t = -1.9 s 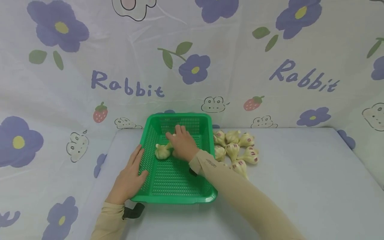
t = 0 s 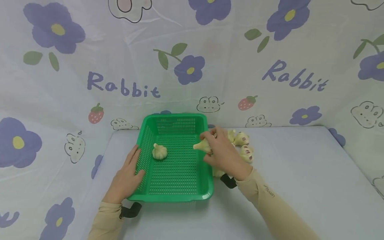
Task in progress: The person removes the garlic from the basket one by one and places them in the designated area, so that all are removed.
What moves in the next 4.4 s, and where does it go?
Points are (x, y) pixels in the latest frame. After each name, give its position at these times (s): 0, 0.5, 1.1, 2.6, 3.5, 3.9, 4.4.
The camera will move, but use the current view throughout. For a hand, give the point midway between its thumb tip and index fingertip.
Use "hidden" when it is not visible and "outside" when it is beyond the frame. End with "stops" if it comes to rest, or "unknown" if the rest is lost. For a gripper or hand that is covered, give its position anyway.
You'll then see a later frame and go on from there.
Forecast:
purple-streaked garlic bulb: (205, 145) (226, 152) (242, 159) (251, 168) stops
right hand: (207, 145) (225, 149) (239, 156) (247, 164) (248, 161) (245, 155) (228, 148)

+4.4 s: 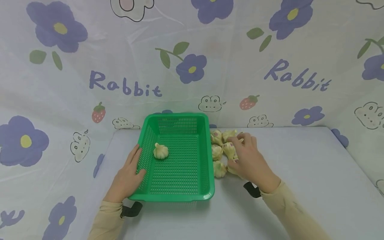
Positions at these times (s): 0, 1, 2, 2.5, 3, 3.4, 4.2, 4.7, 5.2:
pale garlic bulb: (161, 151) (161, 151) (161, 151) (161, 151) (158, 149) (156, 149) (156, 148) (156, 145) (162, 142)
right hand: (229, 147) (184, 138) (163, 135) (163, 139) (161, 146) (161, 147) (160, 146) (161, 144) (166, 142)

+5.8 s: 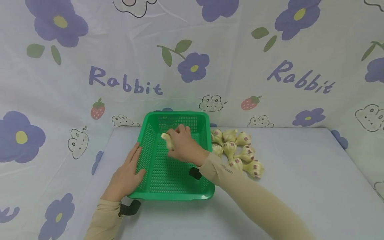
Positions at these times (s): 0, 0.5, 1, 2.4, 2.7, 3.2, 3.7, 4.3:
pale garlic bulb: (170, 142) (187, 146) (213, 152) (221, 186) stops
right hand: (173, 142) (189, 144) (214, 148) (223, 180) stops

